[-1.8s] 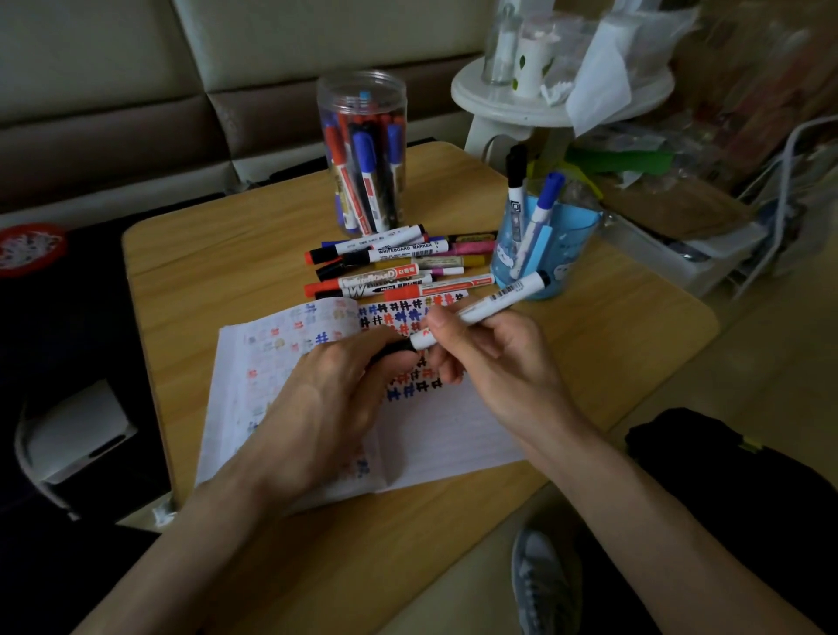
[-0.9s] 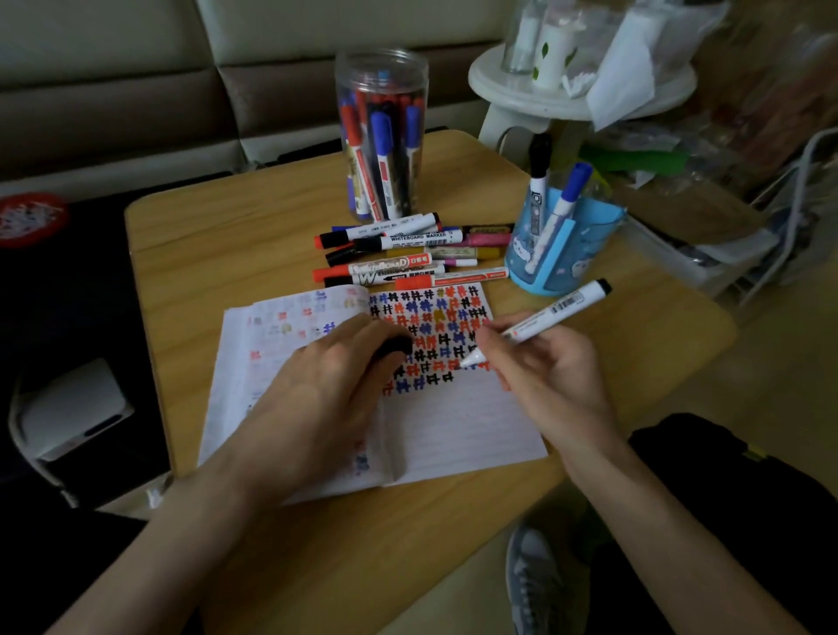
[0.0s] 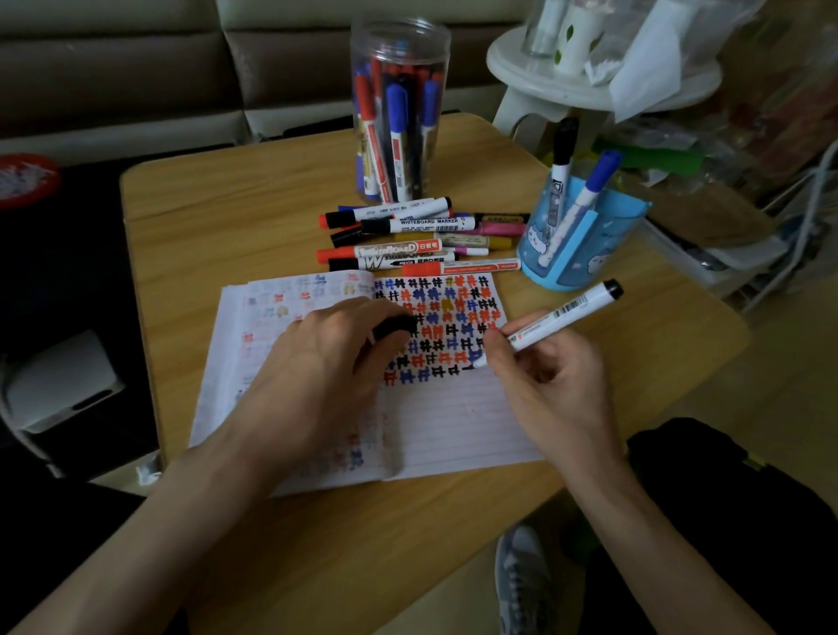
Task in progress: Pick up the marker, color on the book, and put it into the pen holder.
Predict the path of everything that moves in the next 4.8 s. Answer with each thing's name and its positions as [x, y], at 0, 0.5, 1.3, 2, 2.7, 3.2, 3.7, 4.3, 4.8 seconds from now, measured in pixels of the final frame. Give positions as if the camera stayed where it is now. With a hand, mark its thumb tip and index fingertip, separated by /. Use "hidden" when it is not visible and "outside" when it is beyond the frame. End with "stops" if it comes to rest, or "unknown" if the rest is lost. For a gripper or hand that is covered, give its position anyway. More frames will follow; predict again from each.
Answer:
white marker with black cap and barcode: [550, 322] [554, 323] [556, 324] [568, 314] [501, 317] [511, 310] [534, 184] [592, 186] [597, 206]
left hand: [401, 329]/[413, 310] [403, 333]/[415, 314] [408, 334]/[412, 303] [425, 349]/[422, 320] [412, 325]/[426, 304] [425, 319]/[444, 298] [514, 181]/[514, 159] [633, 157]/[660, 74] [445, 213]/[458, 173]
right hand: [486, 339]/[492, 342] [486, 344]/[493, 346] [492, 334]/[496, 347] [498, 323]/[501, 321] [479, 317]/[457, 317] [483, 313]/[460, 310] [602, 295]/[633, 248] [603, 282]/[636, 235] [575, 298]/[591, 258]

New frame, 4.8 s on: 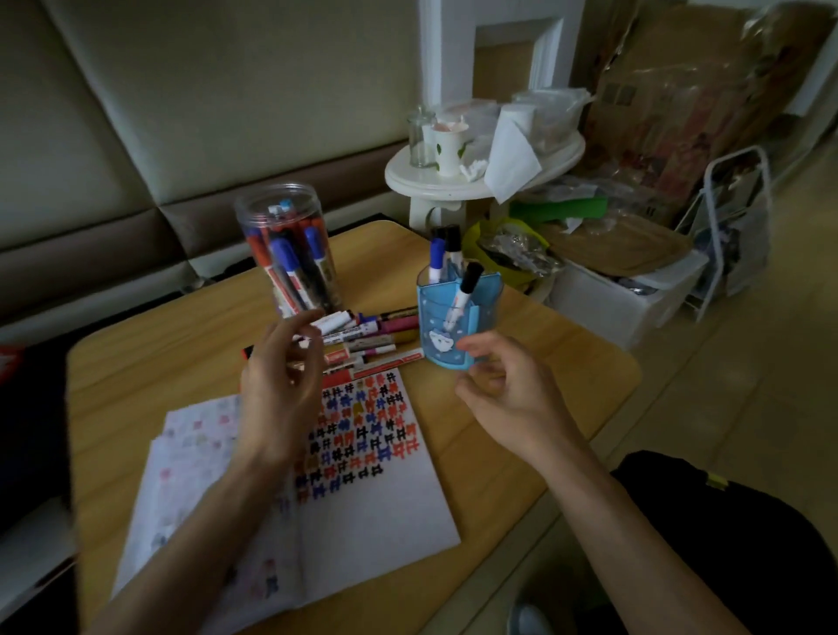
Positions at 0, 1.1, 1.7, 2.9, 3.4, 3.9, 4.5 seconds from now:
red whiteboard marker: [375, 368] [361, 365] [364, 414] [402, 419] [393, 416] [459, 386] [458, 402]
left hand: [317, 340]/[321, 306] [303, 371]/[299, 367] [306, 454]/[309, 426] [320, 466]/[342, 453] [326, 456]/[336, 440] [294, 479]/[314, 450] [296, 471]/[311, 446]
right hand: [453, 382]/[455, 346] [390, 405]/[387, 386] [334, 418]/[331, 432] [350, 429]/[350, 449] [345, 421]/[350, 449] [405, 405]/[403, 420] [406, 416]/[403, 438]

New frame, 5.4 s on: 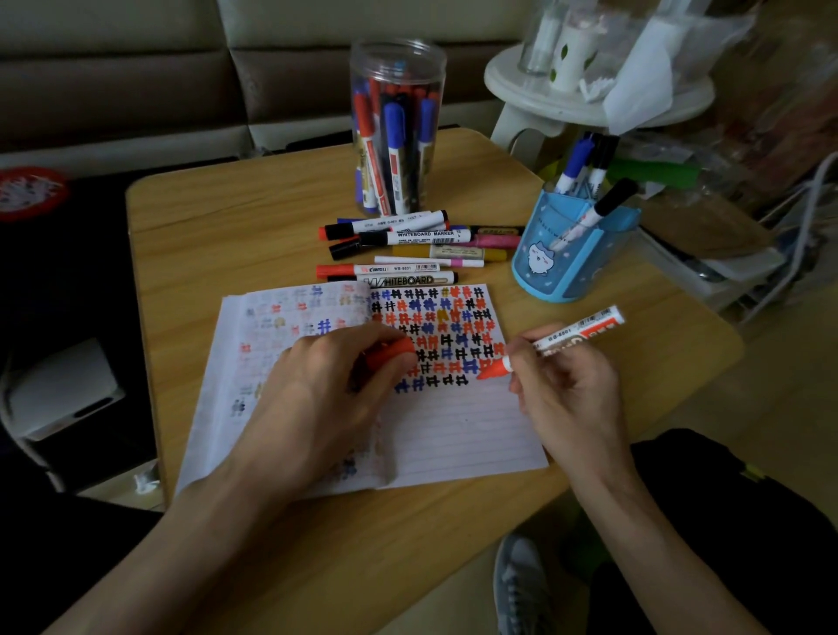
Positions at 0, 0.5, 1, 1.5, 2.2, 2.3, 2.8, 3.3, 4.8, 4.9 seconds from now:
red whiteboard marker: [554, 343] [554, 343] [555, 344] [489, 343] [502, 353] [500, 355] [568, 336] outside hidden hidden
left hand: [416, 351]/[414, 335] [418, 356]/[416, 334] [407, 361]/[416, 319] [425, 370]/[430, 343] [426, 361]/[439, 350] [427, 368]/[441, 355] [489, 376]/[480, 324] [701, 445]/[685, 416] [346, 283]/[344, 265] [340, 281]/[340, 268]
right hand: [510, 346]/[512, 364] [510, 345]/[509, 355] [513, 347]/[511, 357] [468, 354]/[461, 345] [485, 346]/[453, 350] [486, 349]/[453, 352] [602, 324]/[571, 324] outside [439, 293]/[443, 274] [437, 297]/[442, 277]

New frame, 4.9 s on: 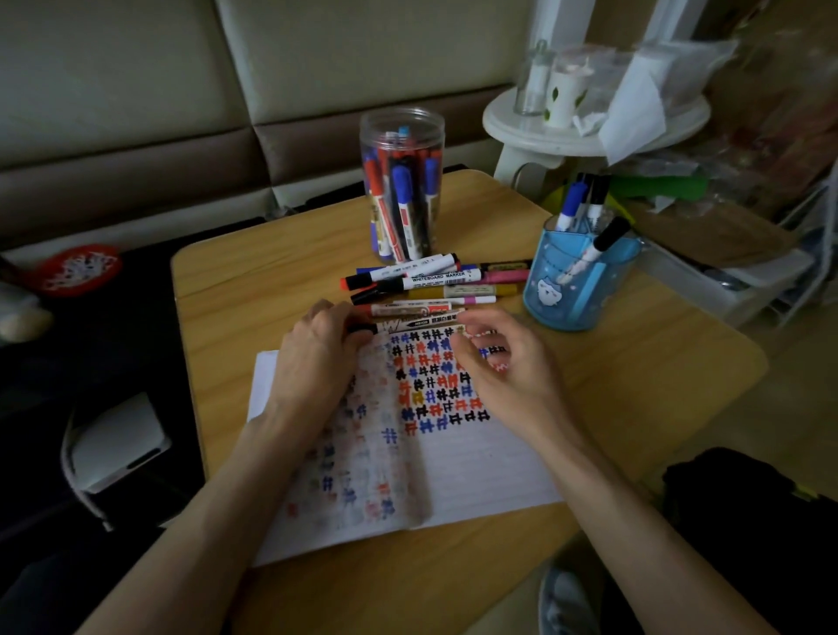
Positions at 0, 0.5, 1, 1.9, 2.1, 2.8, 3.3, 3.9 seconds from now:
black-capped marker with large WHITEBOARD lettering: [407, 323] [487, 328] [498, 342] [578, 346] [568, 356] [573, 364] stops
left hand: [363, 328]/[362, 315] [427, 354]/[429, 338] [437, 378]/[454, 364] [434, 393]/[435, 378] [436, 389]/[436, 374] stops
right hand: [454, 337]/[456, 317] [454, 334]/[463, 372] [457, 349]/[452, 374] [520, 362]/[525, 382] [510, 375]/[519, 387] [513, 386]/[520, 389] stops

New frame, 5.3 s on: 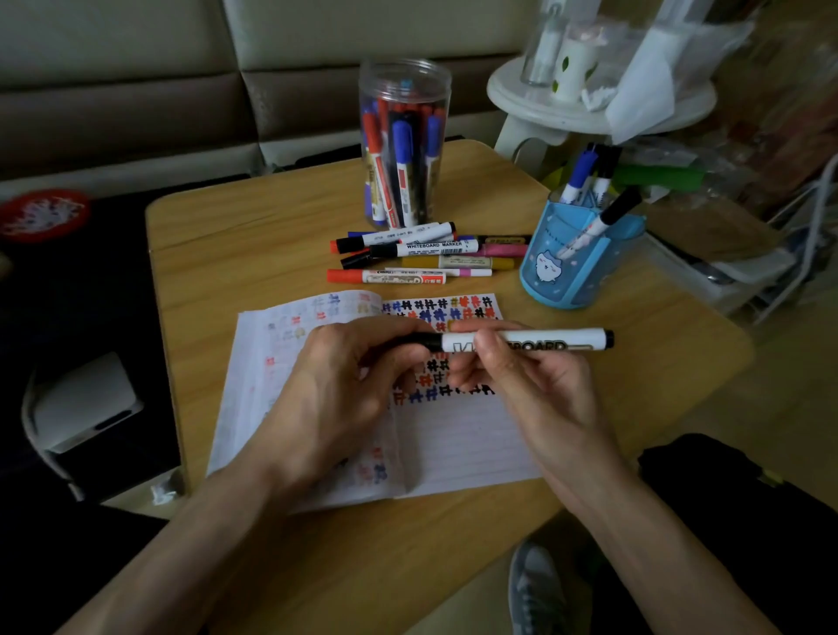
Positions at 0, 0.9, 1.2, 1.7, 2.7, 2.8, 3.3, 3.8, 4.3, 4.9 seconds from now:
black-capped marker with large WHITEBOARD lettering: [508, 340] [501, 198] [547, 190] [561, 205] stops
red whiteboard marker: [386, 276] [386, 276] [386, 276] [386, 276] [393, 277] [389, 274] [500, 315] [523, 330] [584, 323] [579, 344]
left hand: [417, 342]/[439, 330] [470, 208]/[469, 182] [561, 166]/[544, 154] [529, 226]/[522, 188] [355, 275]/[343, 266] [347, 271]/[342, 260] [434, 335]/[436, 319] [453, 340]/[467, 343] [419, 337]/[428, 328] [425, 345]/[427, 328]
right hand: [486, 344]/[459, 343] [565, 306]/[596, 249] [590, 288]/[626, 237] [595, 288]/[619, 247] [508, 317]/[515, 286] [507, 319]/[515, 290] [490, 303]/[471, 339] [494, 320]/[481, 349] [540, 322]/[536, 334] [524, 354]/[526, 357]

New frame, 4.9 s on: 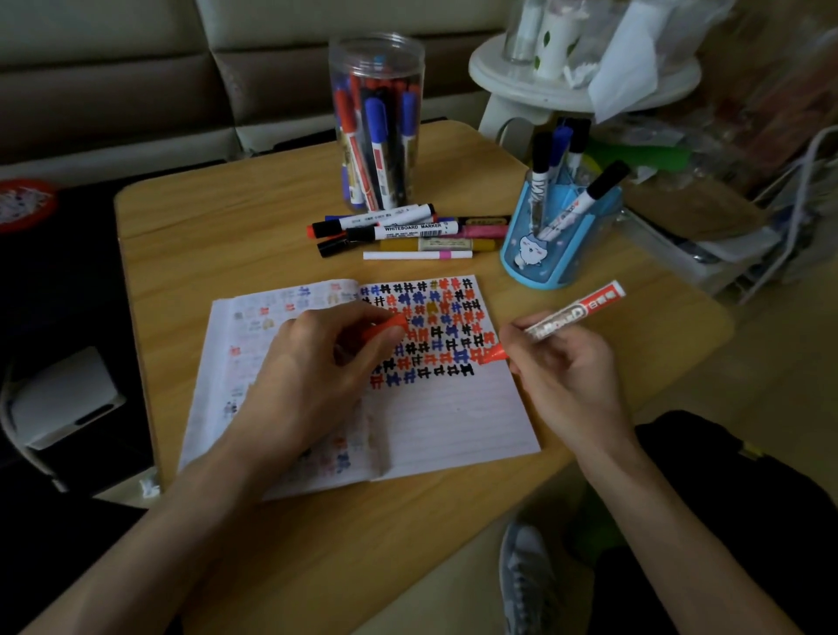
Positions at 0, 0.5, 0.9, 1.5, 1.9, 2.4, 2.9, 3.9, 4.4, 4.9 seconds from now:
red whiteboard marker: [555, 322] [551, 326] [550, 328] [550, 329] [554, 327] [557, 313] [498, 316] [498, 304] [609, 313] outside
left hand: [401, 328]/[403, 311] [403, 327]/[406, 313] [404, 328]/[406, 311] [402, 326]/[406, 315] [404, 328]/[406, 316] [409, 339]/[422, 307] [420, 341]/[424, 320] [431, 328]/[436, 309] [493, 378]/[496, 333] [643, 421]/[647, 390]
right hand: [503, 335]/[504, 338] [498, 339]/[502, 342] [497, 344]/[500, 346] [495, 344]/[499, 349] [503, 341]/[505, 345] [510, 323]/[510, 321] [488, 321]/[478, 317] [496, 316]/[497, 290] [627, 295]/[611, 288] outside

